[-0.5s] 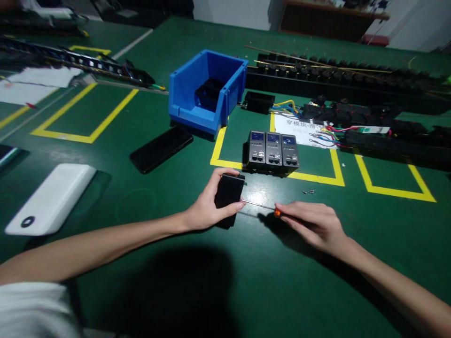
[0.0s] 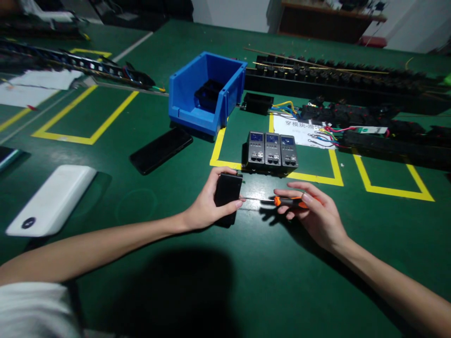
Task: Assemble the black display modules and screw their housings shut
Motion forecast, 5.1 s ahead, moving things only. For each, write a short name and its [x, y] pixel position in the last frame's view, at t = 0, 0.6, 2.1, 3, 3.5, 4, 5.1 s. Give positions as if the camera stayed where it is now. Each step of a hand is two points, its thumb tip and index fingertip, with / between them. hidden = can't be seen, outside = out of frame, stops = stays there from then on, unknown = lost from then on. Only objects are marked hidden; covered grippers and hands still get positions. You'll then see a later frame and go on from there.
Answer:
right hand: [298, 195]/[290, 187] [288, 212]/[292, 209] [290, 213]/[291, 211] [288, 213]/[289, 202] [285, 214]/[289, 211] [290, 208]/[298, 197] [287, 208]/[290, 196]

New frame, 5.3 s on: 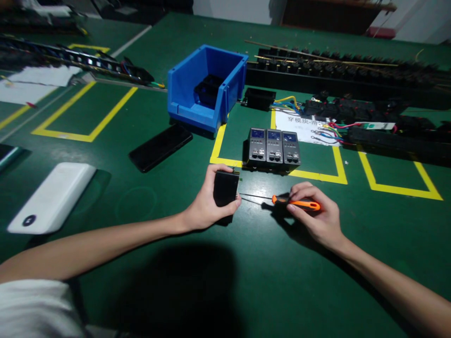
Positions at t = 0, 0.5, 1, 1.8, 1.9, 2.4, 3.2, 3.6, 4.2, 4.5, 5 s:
orange and black screwdriver: [282, 200] [285, 201] [286, 202] [285, 202] [285, 201] [286, 205] [285, 217] [285, 208] [285, 211] stops
right hand: [290, 206]/[294, 201] [293, 206]/[295, 200] [293, 207]/[296, 201] [296, 205]/[296, 202] [295, 209]/[298, 205] [293, 215]/[293, 211] [291, 225]/[291, 222] [289, 214]/[292, 207] [281, 217]/[277, 209] stops

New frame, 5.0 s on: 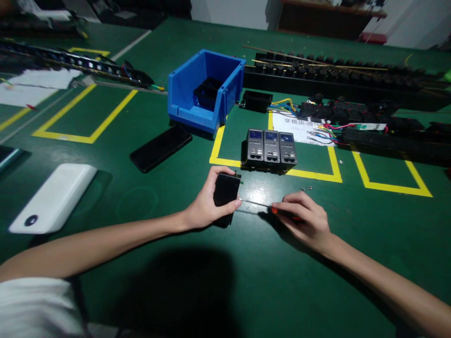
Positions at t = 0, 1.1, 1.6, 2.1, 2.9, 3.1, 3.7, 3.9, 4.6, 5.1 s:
orange and black screwdriver: [280, 210] [256, 199] [252, 196] [281, 190] [286, 199] [286, 198] [286, 200] stops
black display module: [226, 195] [225, 194] [226, 195] [227, 195] [235, 145] [239, 143] [241, 137] [265, 115] [299, 140] [286, 141]
black display module housing: [255, 147] [255, 147] [255, 147] [255, 147] [255, 147] [255, 147] [255, 147] [255, 147] [255, 147] [246, 143]
black display module: [288, 149] [288, 149] [288, 149] [288, 149] [288, 149] [288, 149] [288, 149] [288, 149] [288, 149] [276, 142]
left hand: [241, 205]/[231, 177] [241, 199]/[231, 173] [240, 200]/[232, 174] [241, 202]/[232, 174] [235, 160]/[239, 137] [238, 157]/[242, 135] [240, 152]/[245, 128] [264, 136]/[281, 108] [326, 161]/[332, 134] [303, 163]/[308, 136]
right hand: [280, 214]/[273, 206] [245, 204]/[241, 199] [244, 202]/[242, 198] [276, 199]/[276, 196] [287, 202]/[286, 197] [288, 202]/[286, 197] [286, 203]/[284, 199] stops

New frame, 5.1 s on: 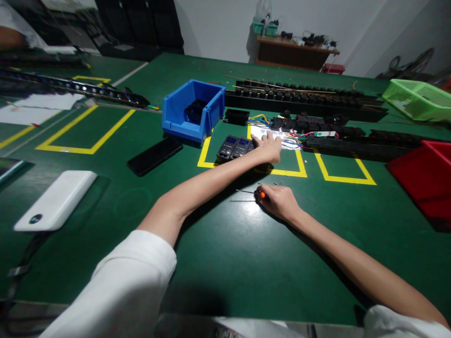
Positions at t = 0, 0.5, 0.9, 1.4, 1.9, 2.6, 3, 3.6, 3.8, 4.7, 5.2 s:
black display module: [260, 146] [249, 156] [251, 150] stops
black display module housing: [227, 148] [213, 145] [212, 154] [215, 149] [211, 176] [207, 190] [196, 193] hidden hidden hidden hidden
black display module: [240, 148] [226, 145] stops
black display module: [250, 146] [236, 143] [238, 149] stops
left hand: [274, 163]/[277, 142] [262, 155]/[259, 139] [230, 153]/[234, 132] [218, 165]/[228, 135] [219, 195]/[220, 164] [220, 212]/[217, 172] [206, 212]/[207, 177] [226, 216]/[234, 177] [226, 215]/[234, 179] [220, 212]/[229, 179] [224, 216]/[232, 180]

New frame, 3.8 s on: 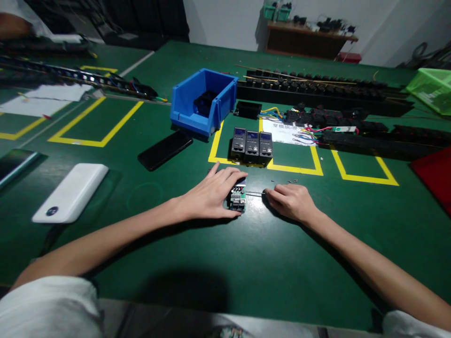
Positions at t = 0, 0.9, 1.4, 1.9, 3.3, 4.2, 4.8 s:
orange and black screwdriver: [268, 194] [275, 195] [274, 188] [275, 183] [278, 187] stops
black display module housing: hidden hidden hidden [213, 192] [231, 197] [230, 192] [230, 190]
green circuit board with display: [238, 195] [231, 194] [236, 194] [236, 191] [247, 192] stops
silver metal plate: hidden [249, 195] [249, 195] [249, 195] [259, 196] [259, 191] [259, 191]
left hand: [241, 214]/[249, 177] [234, 211]/[244, 176] [239, 215]/[247, 177] [224, 208]/[231, 172] [235, 213]/[244, 182] [232, 217]/[234, 170] [231, 215]/[232, 168]
right hand: [269, 197]/[267, 193] [276, 197]/[274, 193] [276, 193]/[272, 187] [276, 187]/[271, 178] [262, 209]/[255, 203] [260, 207]/[260, 201] [262, 207]/[260, 204]

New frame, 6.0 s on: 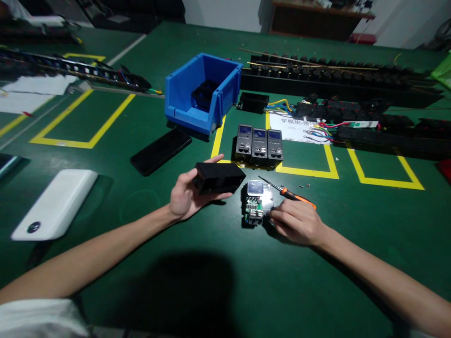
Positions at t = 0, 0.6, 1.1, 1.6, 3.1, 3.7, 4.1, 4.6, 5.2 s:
black display module housing: [220, 178] [223, 180] [220, 180] [221, 180] [227, 186] [218, 182] [219, 183] [224, 189] [225, 194]
green circuit board with display: [254, 202] [254, 202] [254, 202] [254, 202] [254, 200] [238, 186] [239, 188] [240, 201] [246, 198]
left hand: [201, 167]/[220, 156] [208, 173]/[228, 165] [211, 169]/[228, 168] [214, 169]/[232, 172] [220, 178]/[239, 182] [214, 175]/[230, 180] [214, 176]/[232, 179] [217, 181]/[232, 183] [227, 193]/[236, 178]
right hand: [272, 220]/[269, 217] [273, 219]/[268, 216] [272, 220]/[269, 217] [273, 218]/[267, 212] [255, 228]/[258, 178] [235, 211]/[245, 162] [239, 215]/[252, 165] [242, 222]/[254, 180] [243, 217]/[255, 181]

